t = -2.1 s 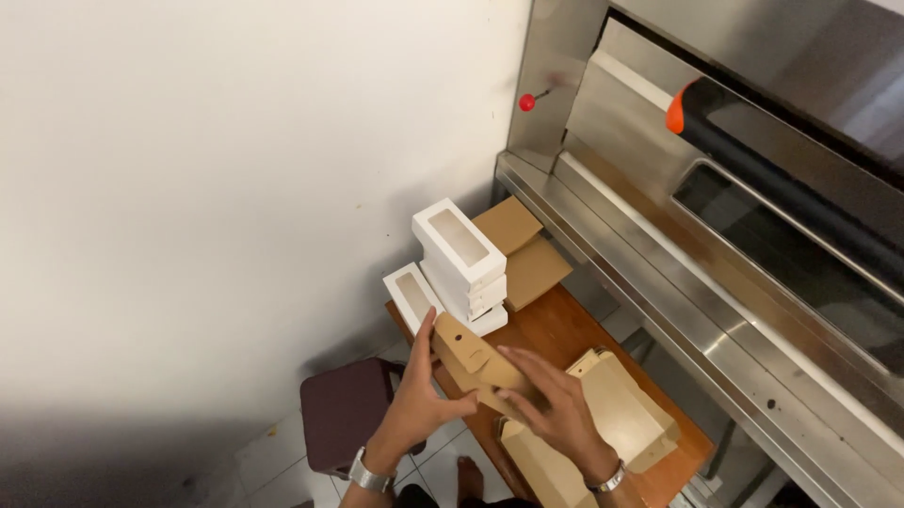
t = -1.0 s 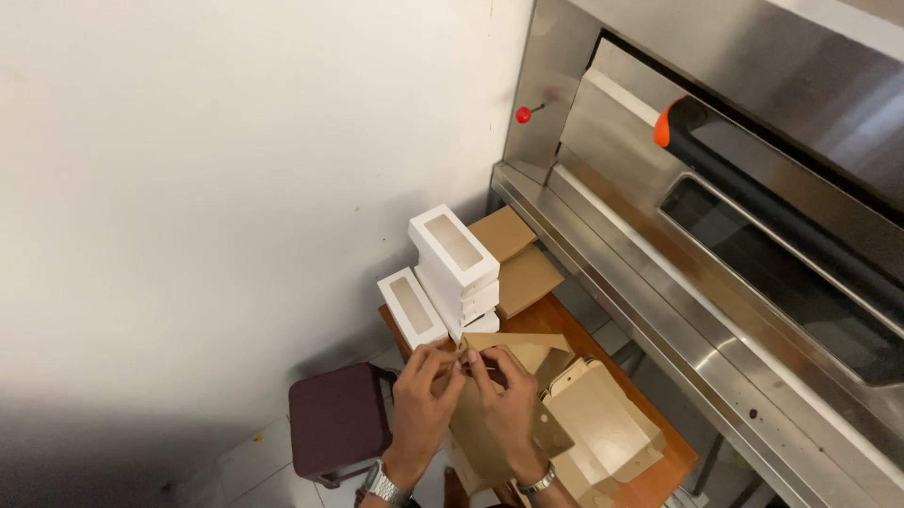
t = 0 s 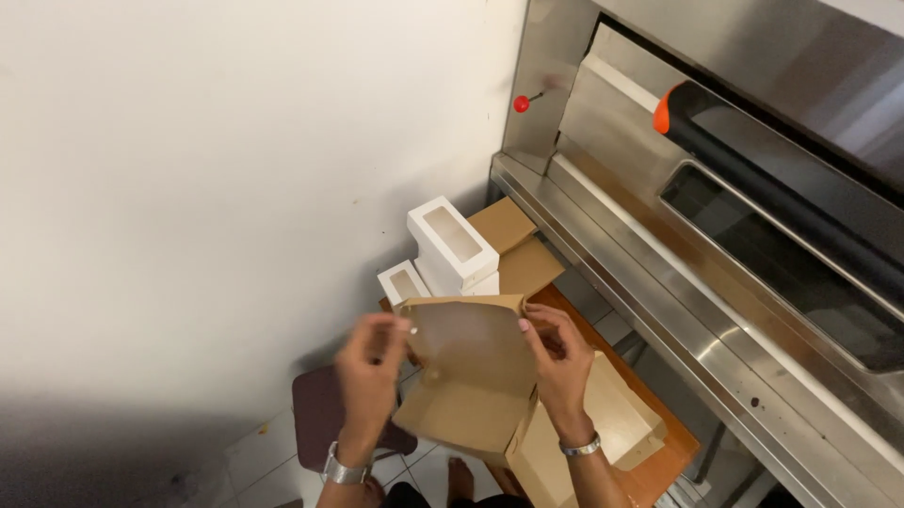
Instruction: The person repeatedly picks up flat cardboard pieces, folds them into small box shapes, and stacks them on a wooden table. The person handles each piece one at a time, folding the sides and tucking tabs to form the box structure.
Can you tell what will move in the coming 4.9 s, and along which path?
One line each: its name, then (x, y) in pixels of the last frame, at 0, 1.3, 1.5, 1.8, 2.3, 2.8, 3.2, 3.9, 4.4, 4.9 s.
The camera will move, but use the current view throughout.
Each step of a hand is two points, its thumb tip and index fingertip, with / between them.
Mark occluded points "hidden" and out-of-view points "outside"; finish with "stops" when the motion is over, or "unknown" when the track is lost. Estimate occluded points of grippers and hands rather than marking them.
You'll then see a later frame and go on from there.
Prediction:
brown cardboard box: (466, 374) (438, 301) (436, 321) (422, 339) (412, 343) (396, 324) (397, 322) (391, 338) (412, 345) (415, 346)
left hand: (406, 326)/(408, 331) (457, 326)/(449, 291) (457, 333)/(449, 301) (459, 356)/(454, 329) (463, 374)/(459, 354) (466, 346)/(463, 330) (448, 341)/(445, 322) (443, 351)/(435, 309) (462, 359)/(447, 366) (443, 352)/(438, 368)
right hand: (520, 327)/(524, 313) (502, 324)/(505, 294) (486, 332)/(485, 301) (477, 344)/(483, 301) (480, 344)/(479, 314) (493, 345)/(486, 336) (481, 342)/(478, 334) (458, 358)/(465, 335) (468, 354)/(467, 327) (460, 352)/(466, 358)

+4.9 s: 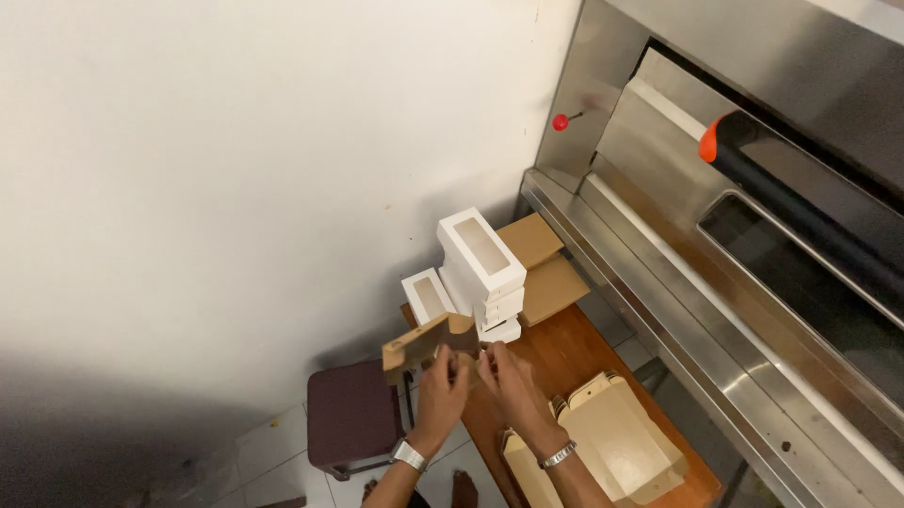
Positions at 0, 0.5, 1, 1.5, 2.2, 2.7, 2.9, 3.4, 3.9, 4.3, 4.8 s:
brown cardboard box: (435, 350) (439, 357) (468, 378) (462, 360) (446, 370) (477, 358) (517, 336) (536, 297) (429, 383) (448, 389) (617, 438)
left hand: (462, 359)/(456, 374) (384, 312)/(388, 320) (483, 350)/(482, 342) (453, 337)/(447, 347) (487, 362)/(481, 366) (415, 336)/(413, 328) (415, 373)/(402, 367) (442, 365)/(444, 358) (380, 310)/(389, 307) (423, 300)/(428, 295) (499, 415)/(501, 418)
right hand: (480, 360)/(485, 367) (481, 410)/(492, 342) (483, 358)/(490, 338) (486, 358)/(486, 339) (494, 353)/(487, 339) (553, 343)/(546, 339) (623, 334)/(608, 342) (631, 345)/(625, 347) (534, 363)/(554, 314) (504, 379)/(501, 384) (653, 488)/(653, 489)

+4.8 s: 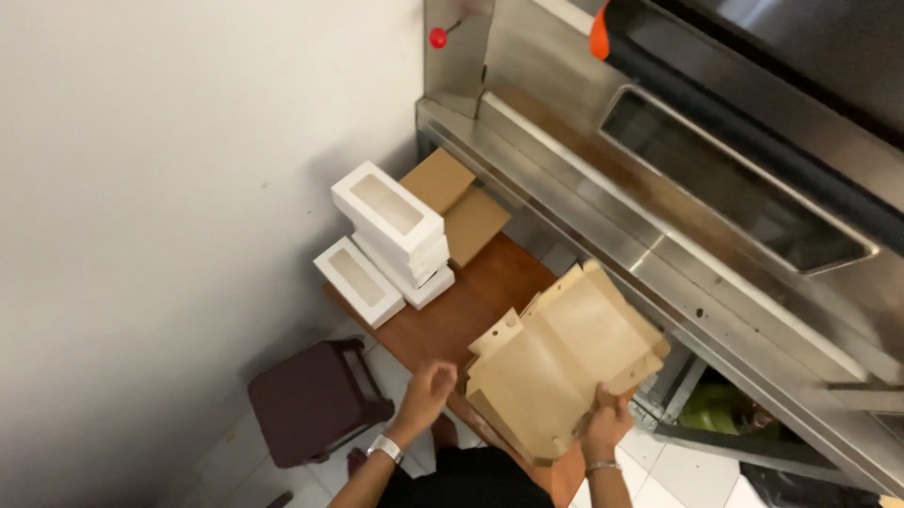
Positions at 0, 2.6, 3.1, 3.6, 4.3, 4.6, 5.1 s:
brown cardboard box: (565, 360) (539, 368) stops
brown cardboard box: (436, 181) (430, 165) (488, 237) (305, 357) (203, 503) outside outside
right hand: (602, 385)/(602, 387) (433, 193)/(448, 199) (507, 274)/(513, 263) (437, 358)/(448, 382) (382, 346)/(369, 327) (342, 349)/(317, 343) (303, 374)/(305, 382)

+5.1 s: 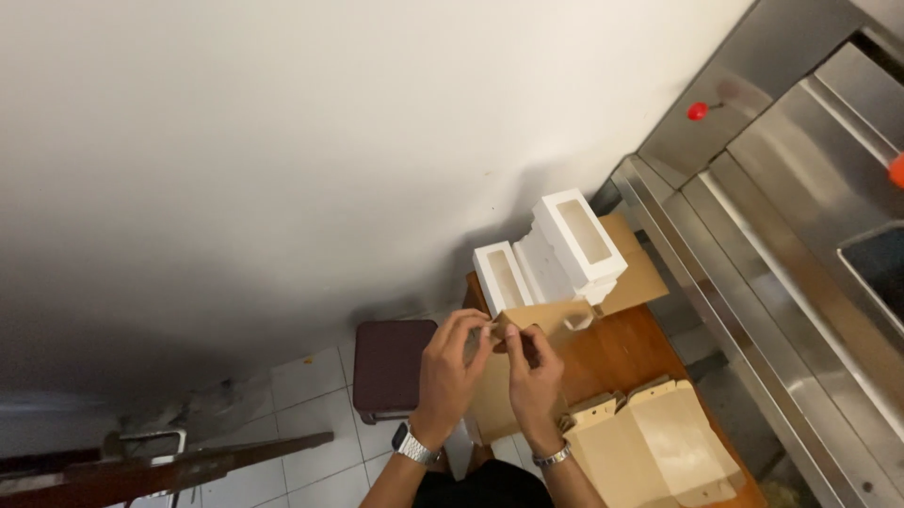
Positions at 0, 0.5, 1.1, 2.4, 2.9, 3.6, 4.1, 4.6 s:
brown cardboard box: (523, 353) (466, 359) (457, 351) (448, 333) (436, 340) (406, 341) (401, 326) (422, 341)
left hand: (488, 331)/(488, 326) (384, 299)/(389, 299) (495, 343)/(496, 334) (496, 364)/(491, 326) (477, 337)/(481, 330) (480, 343)/(475, 321) (449, 323)/(435, 298) (492, 352)/(482, 350)
right hand: (509, 331)/(502, 339) (526, 327)/(537, 298) (494, 346)/(493, 333) (500, 319)/(509, 294) (478, 348)/(495, 323) (493, 346)/(492, 332) (471, 364)/(476, 330) (489, 356)/(494, 329)

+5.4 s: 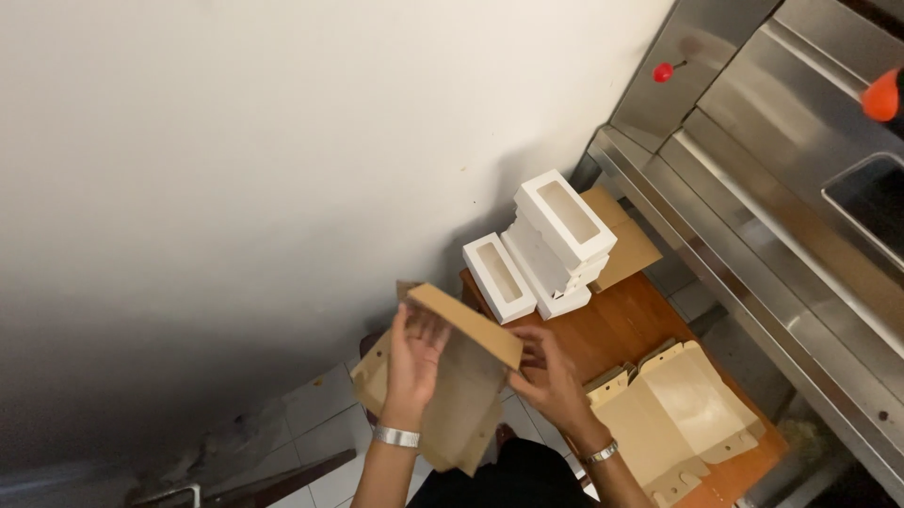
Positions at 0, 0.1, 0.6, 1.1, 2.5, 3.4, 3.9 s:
brown cardboard box: (445, 374) (445, 381) (458, 400) (463, 379) (462, 341) (533, 372) (536, 375)
left hand: (404, 307)/(416, 304) (453, 318)/(467, 312) (488, 336)/(495, 329) (489, 336)/(479, 347) (405, 321)/(460, 312) (445, 361)/(452, 360) (420, 332)/(440, 308)
right hand: (501, 373)/(511, 334) (504, 356)/(528, 319) (506, 359)/(509, 350) (524, 347)/(522, 345) (492, 393)/(491, 401) (615, 367)/(608, 360) (621, 419)/(622, 393)

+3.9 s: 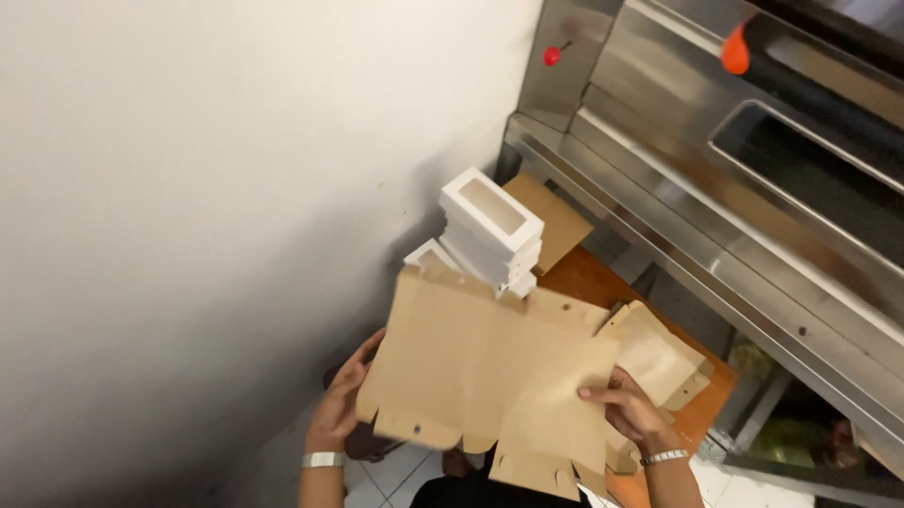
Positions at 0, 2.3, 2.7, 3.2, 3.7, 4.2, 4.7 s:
brown cardboard box: (492, 374) (619, 351) stops
brown cardboard box: (561, 233) (619, 267) (566, 329) (512, 285) (509, 313) (487, 349) (427, 358)
left hand: (363, 364)/(383, 331) (465, 438)/(445, 430) (570, 383)/(504, 319) (507, 318)/(422, 298) (455, 370)/(414, 315) (419, 331)/(426, 321) (398, 370)/(399, 366)
right hand: (579, 395)/(577, 369) (608, 310)/(600, 309) (557, 348)/(534, 378) (514, 351)/(531, 331) (519, 294)/(505, 272) (476, 312)/(472, 298) (423, 344)/(425, 355)

